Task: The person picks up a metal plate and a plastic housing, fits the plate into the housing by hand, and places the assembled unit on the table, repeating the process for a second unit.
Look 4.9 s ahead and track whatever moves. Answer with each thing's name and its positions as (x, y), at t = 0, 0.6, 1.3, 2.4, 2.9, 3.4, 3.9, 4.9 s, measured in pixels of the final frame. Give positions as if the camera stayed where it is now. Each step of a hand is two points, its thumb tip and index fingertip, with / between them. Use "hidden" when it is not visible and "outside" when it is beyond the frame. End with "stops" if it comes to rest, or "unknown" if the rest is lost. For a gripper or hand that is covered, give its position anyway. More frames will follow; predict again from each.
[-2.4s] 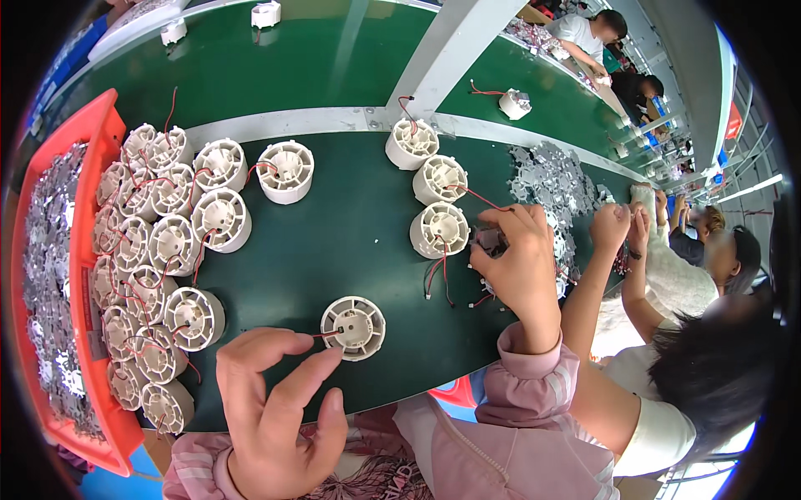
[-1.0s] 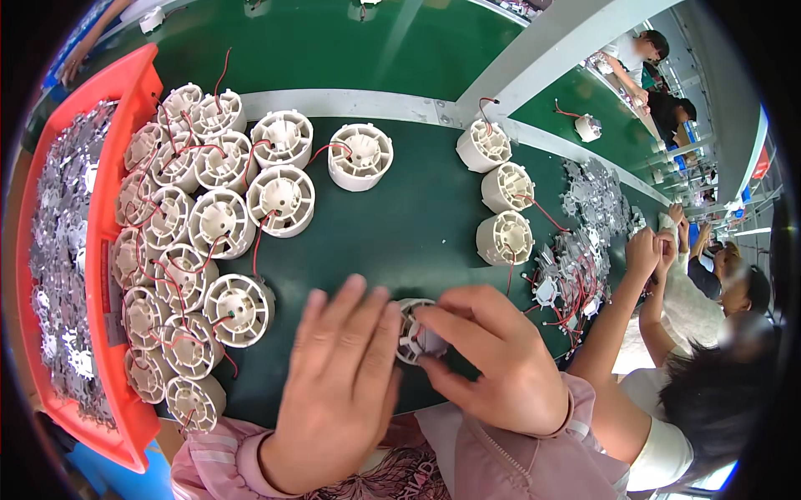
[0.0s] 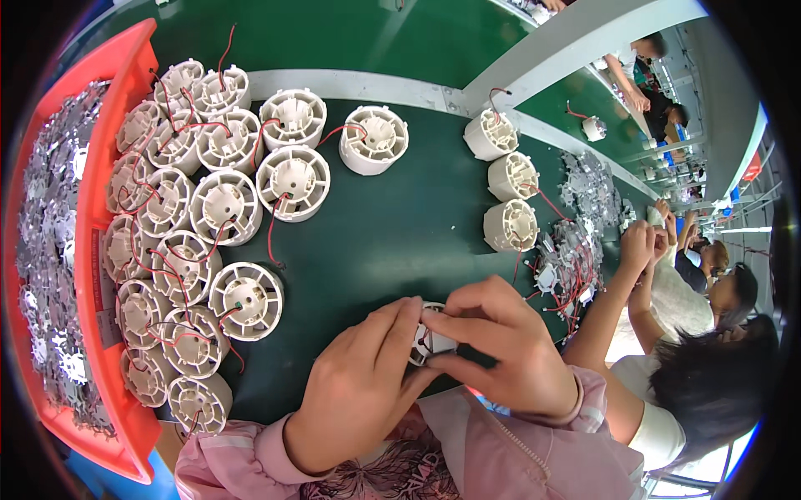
white round plastic housing: (428, 334) (431, 350) (409, 370) (435, 401) (443, 417) (434, 471) (427, 441) (476, 438)
metal plate with wired battery: (436, 335) (435, 361) (422, 379) (446, 392) (455, 407) (451, 474) (439, 442) (506, 434)
left hand: (427, 372)/(419, 305) (425, 384)/(412, 302) (392, 373)/(383, 312) (426, 410)/(415, 371) (436, 422)/(430, 382) (394, 475)/(388, 407) (398, 424)/(389, 383) (302, 439)/(361, 475)
right hand: (448, 356)/(434, 316) (435, 359)/(421, 318) (430, 377)/(397, 337) (479, 422)/(433, 326) (467, 436)/(420, 342) (434, 474)/(387, 392) (415, 473)/(405, 396) (465, 463)/(479, 411)

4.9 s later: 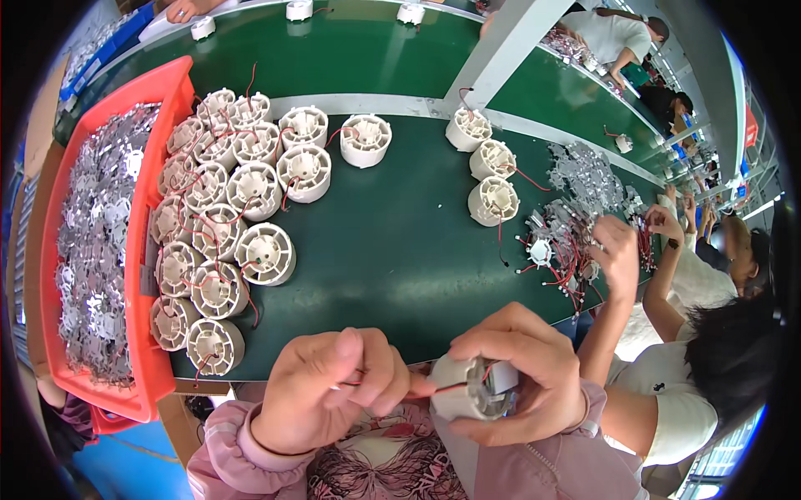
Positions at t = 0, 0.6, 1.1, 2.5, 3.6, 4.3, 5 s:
white round plastic housing: (471, 387) (631, 348) (622, 353) hidden (519, 90) stops
metal plate with wired battery: (499, 380) hidden hidden hidden (523, 85) stops
white round plastic housing: (299, 10) (299, 10) (299, 10) (363, 26) (426, 373) (419, 340) (422, 298)
left hand: (289, 336)/(342, 395) (506, 394)/(520, 347) (371, 354)/(380, 323) (345, 335)/(352, 319) (379, 384)/(392, 392) (375, 320)/(349, 359) (358, 302)/(354, 277)
right hand: (461, 416)/(463, 345) (645, 385)/(637, 293) (607, 383)/(646, 278) (359, 32)/(358, 16) (438, 418)/(412, 334) (421, 372)/(397, 316) (540, 239)/(547, 216)

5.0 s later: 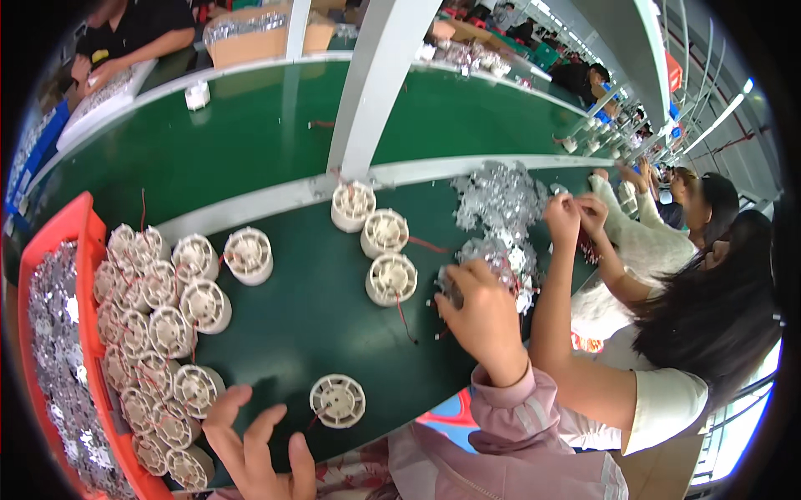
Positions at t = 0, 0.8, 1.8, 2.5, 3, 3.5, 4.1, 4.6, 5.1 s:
metal plate with wired battery: (453, 285) (332, 478) (354, 461) (349, 412) (342, 409) (341, 406) (341, 413) (341, 419) (340, 410)
left hand: (275, 427)/(263, 411) (365, 480)/(338, 439) (352, 468)/(364, 475) (331, 446)/(308, 427) (359, 438)/(324, 381) (356, 436)/(324, 382) (359, 434)/(326, 385) (360, 444)/(320, 397) (344, 434)/(315, 394)
right hand: (452, 294)/(453, 269) outside/(348, 447) (373, 475)/(338, 434) (376, 426)/(342, 391) (375, 429)/(333, 397) (373, 435)/(336, 400) (357, 414)/(332, 377) (353, 422)/(323, 388) (350, 422)/(320, 386)

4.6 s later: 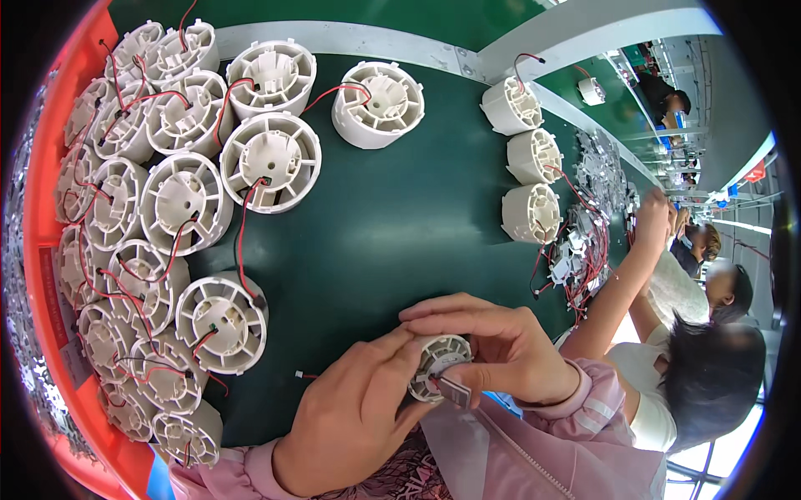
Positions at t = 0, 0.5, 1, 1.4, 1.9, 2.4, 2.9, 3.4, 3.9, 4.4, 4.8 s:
white round plastic housing: (439, 367) (432, 362) (479, 402) (482, 429) (479, 425) (443, 432) (435, 411) (415, 369) (404, 9) (434, 12) (434, 12)
metal plate with wired battery: (451, 385) (448, 372) (507, 375) (501, 396) (490, 402) (442, 419) (437, 400) (421, 372) outside (440, 4) (440, 4)
white round plastic housing: (378, 104) (378, 104) (378, 104) (378, 104) (378, 104) (378, 104) (378, 104) (378, 104) (378, 104) (380, 159) (414, 361)
left hand: (428, 402)/(416, 345) (417, 390)/(408, 338) (389, 463)/(377, 473) (310, 476)/outside (334, 482)/outside (451, 475)/(458, 418) (437, 465)/(463, 409) (408, 452)/(400, 365) (363, 360)/(366, 331) (356, 367)/(364, 337) (373, 370)/(379, 348)
right hand: (445, 381)/(413, 328) (441, 381)/(411, 324) (483, 464)/(464, 387) (495, 486)/(470, 425) (484, 491)/(481, 431) outside/(463, 428) (494, 477)/(401, 378) (473, 460)/(452, 431) outside (390, 208)/(367, 124) (420, 377)/(404, 320)

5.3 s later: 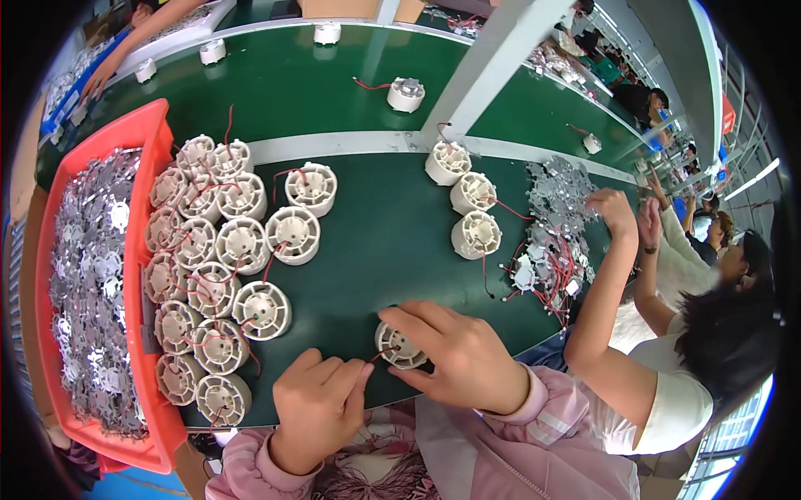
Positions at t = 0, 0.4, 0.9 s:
left hand: (363, 367)/(360, 371) (374, 390)/(367, 395) (345, 356)/(345, 348)
right hand: (405, 369)/(386, 315) (388, 381)/(385, 322) (434, 347)/(454, 295)

